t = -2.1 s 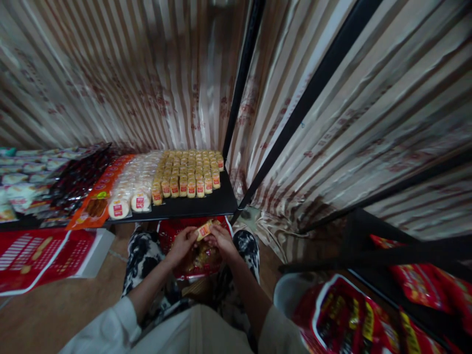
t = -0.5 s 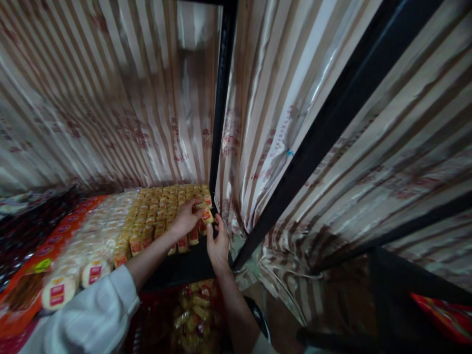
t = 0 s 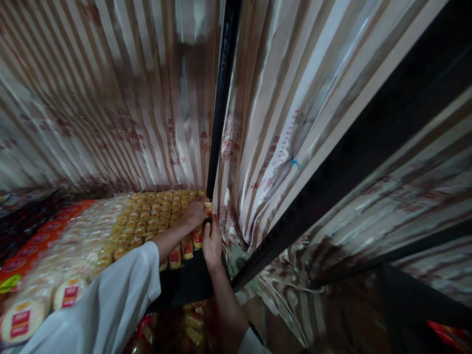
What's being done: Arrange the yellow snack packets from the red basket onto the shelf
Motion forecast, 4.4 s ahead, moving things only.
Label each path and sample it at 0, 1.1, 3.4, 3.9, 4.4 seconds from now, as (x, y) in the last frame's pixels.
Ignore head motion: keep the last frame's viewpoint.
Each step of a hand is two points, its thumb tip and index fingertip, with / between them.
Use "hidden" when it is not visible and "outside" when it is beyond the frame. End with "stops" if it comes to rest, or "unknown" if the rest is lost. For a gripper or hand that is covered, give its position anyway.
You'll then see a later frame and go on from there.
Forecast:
yellow snack packet with red label: hidden hidden outside outside (161, 331)
left hand: (206, 208)/(210, 202) (206, 232)/(213, 230) outside outside (153, 339)/(149, 322)
right hand: (209, 224)/(212, 214) (210, 230)/(208, 223) (160, 350)/(158, 347) unknown

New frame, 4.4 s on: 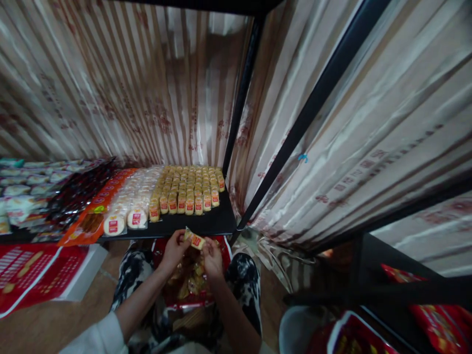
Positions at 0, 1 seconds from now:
yellow snack packet with red label: (195, 240) (226, 182)
left hand: (193, 237)/(188, 234) (225, 182)/(226, 178)
right hand: (204, 242)/(204, 238) (226, 197)/(229, 186)

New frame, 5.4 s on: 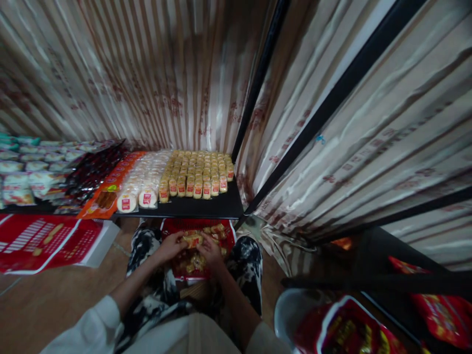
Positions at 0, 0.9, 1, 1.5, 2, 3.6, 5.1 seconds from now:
yellow snack packet with red label: (192, 239) (220, 195) (226, 192) (235, 175) (234, 173) (231, 177) (231, 177)
left hand: (188, 244)/(190, 240) (221, 196)/(223, 188) (225, 190)/(227, 182) (235, 173)/(237, 170) (234, 171)/(235, 169) unknown

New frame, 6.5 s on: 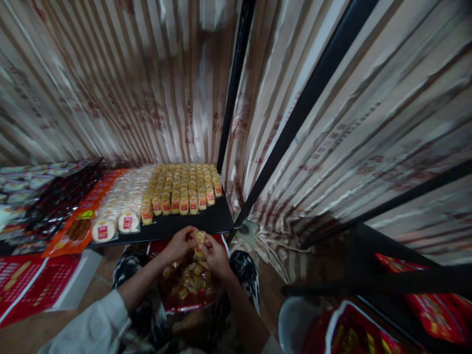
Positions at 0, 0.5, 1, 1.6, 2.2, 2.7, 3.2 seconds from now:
yellow snack packet with red label: (200, 242) (216, 200) (223, 193) (221, 190) (220, 192) stops
left hand: (198, 241)/(199, 235) (214, 199)/(215, 195) (223, 191)/(223, 188) (220, 190)/(222, 186) (220, 197)/(224, 194) (220, 204)/(223, 200) (195, 268)/(204, 252)
right hand: (201, 245)/(199, 235) (214, 220)/(216, 206) (219, 210)/(221, 197) (220, 207)/(221, 194) (218, 205)/(220, 194) (220, 205)/(219, 195) (201, 252)/(194, 242)

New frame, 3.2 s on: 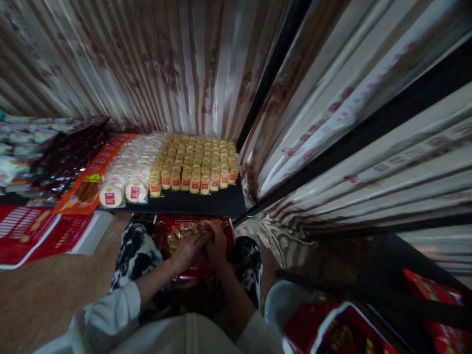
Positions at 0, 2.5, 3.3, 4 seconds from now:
yellow snack packet with red label: hidden (197, 230) (222, 173) (233, 158)
left hand: (200, 247)/(212, 233) (200, 233)/(200, 225) (222, 172)/(220, 166) (236, 152)/(232, 148)
right hand: (209, 233)/(203, 222) (199, 236)/(198, 226) (235, 181)/(241, 173) (235, 171)/(241, 166)

